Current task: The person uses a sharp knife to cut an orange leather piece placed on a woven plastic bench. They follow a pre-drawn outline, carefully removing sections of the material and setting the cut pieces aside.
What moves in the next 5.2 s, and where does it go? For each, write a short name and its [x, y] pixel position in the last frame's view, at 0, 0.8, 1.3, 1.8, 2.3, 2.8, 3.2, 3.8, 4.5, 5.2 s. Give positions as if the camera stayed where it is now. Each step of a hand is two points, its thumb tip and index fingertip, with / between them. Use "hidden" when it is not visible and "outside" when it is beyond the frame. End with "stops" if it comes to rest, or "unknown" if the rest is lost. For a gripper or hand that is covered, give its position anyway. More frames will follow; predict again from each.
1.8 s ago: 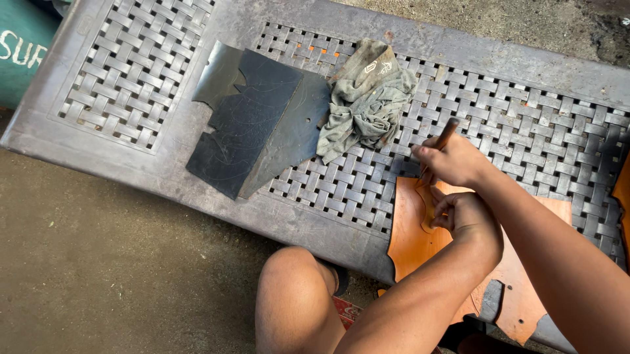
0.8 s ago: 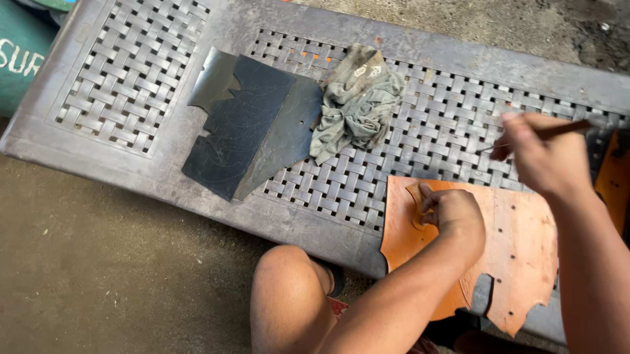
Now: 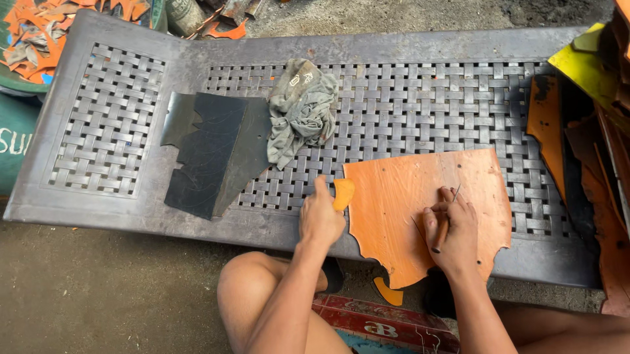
wooden-handled awl: [445, 224] [420, 225] [419, 214] [417, 213] stops
small yellow-orange template: [343, 194] [380, 190] [398, 177] stops
left hand: [336, 210]/[324, 180] [381, 208]/[378, 182] [398, 194]/[395, 169] [397, 192]/[393, 168] [395, 191]/[392, 167] [394, 191]/[392, 167] [377, 188]/[391, 168] [379, 188]/[392, 168] [379, 189]/[392, 168] [393, 191]/[388, 167]
right hand: [430, 213]/[435, 209] [400, 217]/[411, 204] [402, 202]/[407, 192] [401, 202]/[404, 193] stops

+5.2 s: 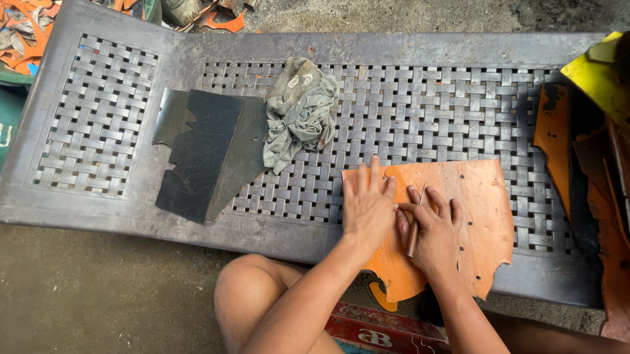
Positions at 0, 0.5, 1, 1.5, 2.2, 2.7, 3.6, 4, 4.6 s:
wooden-handled awl: [414, 228] [476, 187] [444, 158] [440, 162] [446, 252] [433, 241] [561, 243] [394, 159] [383, 160]
small yellow-orange template: [395, 189] [400, 186] [398, 183] [397, 184] [399, 185] [403, 206] hidden hidden [391, 193]
left hand: [393, 203]/[389, 176] [387, 202]/[388, 185] [391, 200]/[391, 188] [391, 202]/[390, 191] [392, 196]/[390, 196] [404, 185]/[403, 189] [406, 192]/[408, 192] [425, 200]/[415, 202] [427, 202]/[420, 203]
right hand: [401, 218]/[402, 206] [461, 167]/[441, 177] [423, 145]/[413, 162] [418, 151]/[411, 165] [428, 221]/[417, 230] [414, 217]/[407, 226] [538, 184]/[523, 205] [370, 172]/[385, 178] [366, 180]/[379, 188]

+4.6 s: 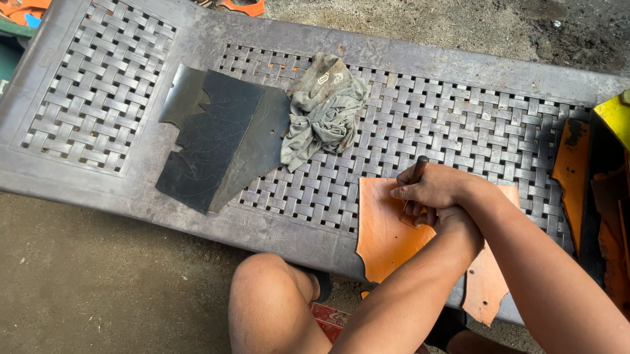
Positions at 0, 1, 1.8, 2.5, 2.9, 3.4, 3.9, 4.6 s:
wooden-handled awl: [415, 176] [431, 150] [430, 142] [523, 286] [516, 276] [510, 273] [465, 259] [493, 225]
small yellow-orange template: [411, 208] [416, 207] [414, 208] [386, 242] [392, 245] [400, 252] [410, 260] [422, 265]
left hand: [446, 222]/[438, 223] [428, 217]/[416, 202] [437, 220]/[427, 200] [377, 273]/[379, 237] [405, 272]/[375, 243] [382, 255]/[383, 240] [393, 259]/[398, 251] [400, 258]/[411, 253]
right hand: [394, 194]/[407, 203] [405, 152]/[416, 164] [418, 144]/[424, 155] [510, 262]/[523, 263] [501, 260]/[519, 257] [498, 260]/[513, 257] [459, 241]/[458, 228] [484, 215]/[494, 202]

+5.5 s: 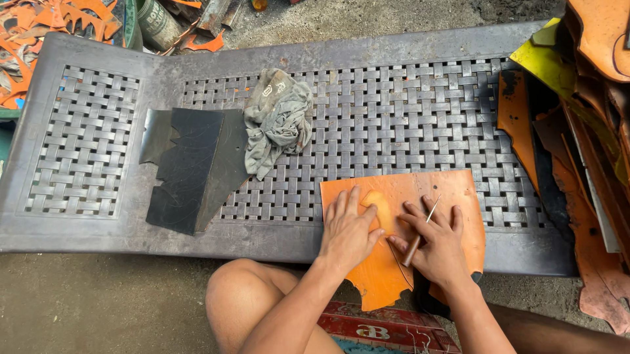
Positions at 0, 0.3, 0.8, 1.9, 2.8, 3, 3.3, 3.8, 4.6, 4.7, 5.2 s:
small yellow-orange template: [376, 208] [394, 201] [393, 198] stops
left hand: [380, 236]/[376, 206] [387, 223]/[390, 193] [390, 226]/[388, 190] [391, 227]/[387, 190] [390, 227]/[386, 190] [390, 227]/[386, 190] [390, 227]/[387, 190] [391, 227]/[387, 191] [390, 232]/[387, 191] stops
right hand: [394, 242]/[404, 219] [393, 233]/[400, 215] [397, 227]/[402, 212] stops

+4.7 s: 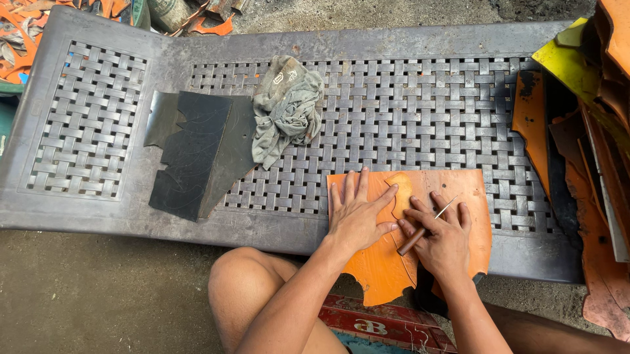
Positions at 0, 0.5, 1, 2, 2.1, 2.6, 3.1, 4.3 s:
wooden-handled awl: [421, 232] [422, 231] [421, 230] [420, 230] [419, 231] [419, 230] [452, 151] [429, 238]
left hand: [398, 229]/[397, 187] [397, 229]/[397, 188] [397, 229]/[397, 189] [391, 212]/[393, 184] [388, 206]/[394, 184] stops

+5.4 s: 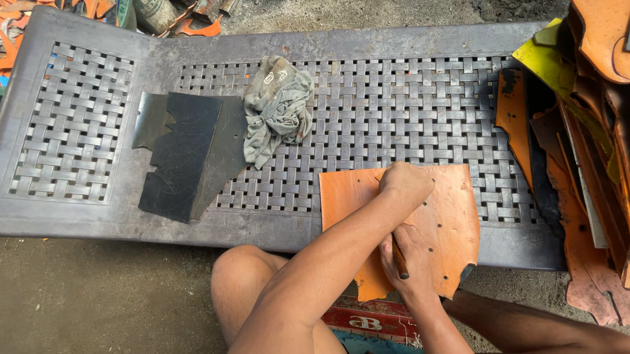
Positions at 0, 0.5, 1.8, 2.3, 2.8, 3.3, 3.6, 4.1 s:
wooden-handled awl: [398, 255] [401, 250] [380, 161] [369, 166] [395, 132] [394, 136] [460, 113] [490, 237]
small yellow-orange template: hidden hidden [387, 193] [391, 197] [391, 191] [387, 190] [381, 193] [373, 202]
left hand: [404, 193]/[405, 191] [403, 197]/[403, 192] [410, 204]/[404, 197] [408, 203]/[400, 197] [405, 203]/[395, 197] [402, 205]/[393, 200] [391, 200]/[386, 184] [360, 226]/[367, 199]
right hand: [386, 235]/[389, 226] [390, 237]/[392, 231] [367, 174]/[376, 179] [365, 179]/[376, 180] [378, 134]/[383, 150] [380, 139]/[382, 151] [428, 115]/[433, 131] [470, 225]/[487, 223]

